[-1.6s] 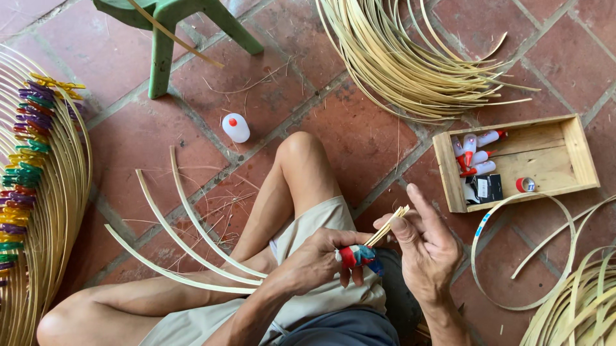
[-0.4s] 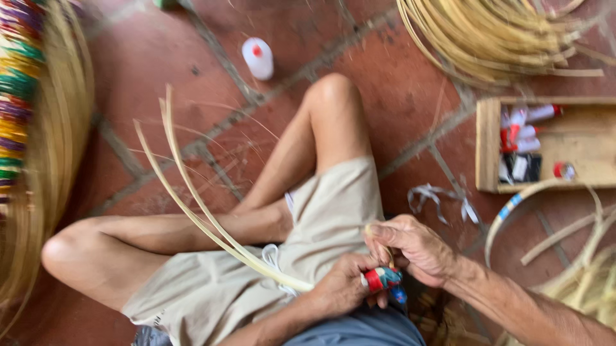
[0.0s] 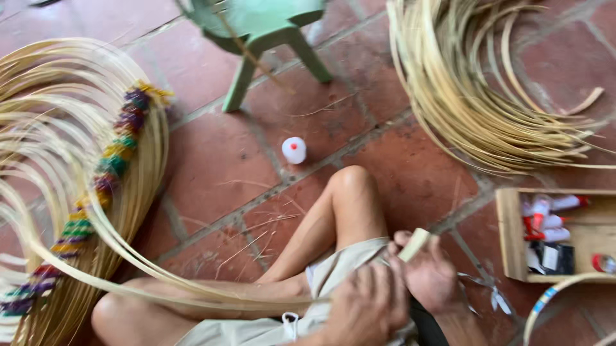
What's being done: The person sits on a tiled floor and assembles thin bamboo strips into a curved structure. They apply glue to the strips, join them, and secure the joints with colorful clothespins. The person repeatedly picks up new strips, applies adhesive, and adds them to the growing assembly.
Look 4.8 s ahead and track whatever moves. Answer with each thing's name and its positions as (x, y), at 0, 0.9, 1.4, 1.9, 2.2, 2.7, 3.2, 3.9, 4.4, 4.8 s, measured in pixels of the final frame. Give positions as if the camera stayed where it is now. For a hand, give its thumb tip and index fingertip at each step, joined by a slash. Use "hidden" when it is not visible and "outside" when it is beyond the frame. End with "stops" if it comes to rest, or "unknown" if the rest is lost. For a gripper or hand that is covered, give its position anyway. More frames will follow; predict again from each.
bunch of curved bamboo strips: (164, 284) (216, 1) outside (215, 15) stops
bunch of curved bamboo strips: hidden hidden (388, 106) (389, 65) (525, 41) (434, 71) (201, 291) (281, 299) (263, 301) (240, 312)
left hand: (386, 286)/(386, 252) (270, 116)/(275, 109) (251, 102)/(256, 95) (261, 167)/(273, 143) (271, 185)/(279, 163) (328, 259)/(343, 235) (340, 296)/(360, 285) (414, 294)/(427, 297) outside outside/(407, 344)
right hand: (435, 239)/(412, 244) (428, 148)/(432, 149) (407, 158)/(412, 167) (404, 162)/(404, 163) (467, 193)/(450, 195) (398, 195)/(398, 187) (368, 281)/(378, 269) (472, 263)/(454, 229) (420, 294)/(417, 335) (387, 281)/(398, 318)

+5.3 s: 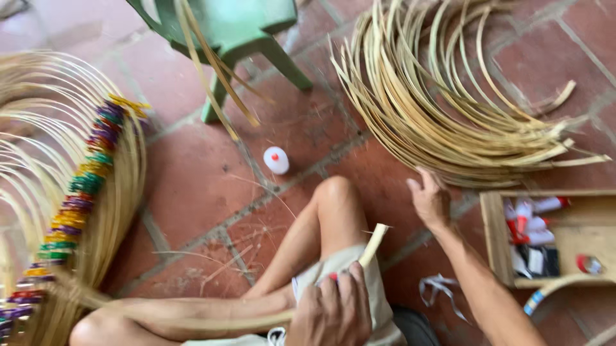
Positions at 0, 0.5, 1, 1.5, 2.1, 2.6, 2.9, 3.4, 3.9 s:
bunch of curved bamboo strips: (193, 320) (195, 12) (197, 31) (209, 93) stops
bunch of curved bamboo strips: hidden hidden (446, 62) (449, 82) (175, 323) outside outside (202, 330) (163, 253)
left hand: (352, 289)/(353, 271) (245, 122)/(238, 124) (241, 143)/(256, 118) (296, 267)/(310, 237) (327, 302)/(342, 299) (360, 314)/(374, 312) (365, 319)/(379, 312) outside (325, 254)/(323, 221)
right hand: (407, 177)/(414, 164) (416, 156)/(417, 155) (451, 179)/(446, 179) (389, 193)/(388, 187) (367, 285)/(379, 272) (388, 291)/(376, 247) (407, 278)/(377, 287) (371, 304)/(376, 337) (404, 175)/(408, 162)

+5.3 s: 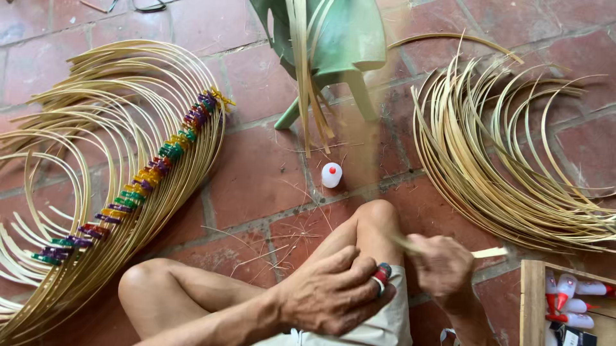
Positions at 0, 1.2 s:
bunch of curved bamboo strips: (371, 163) (248, 302)
left hand: (354, 302)/(377, 277) (392, 339)/(402, 345)
right hand: (419, 253)/(418, 244) (447, 313)/(464, 284)

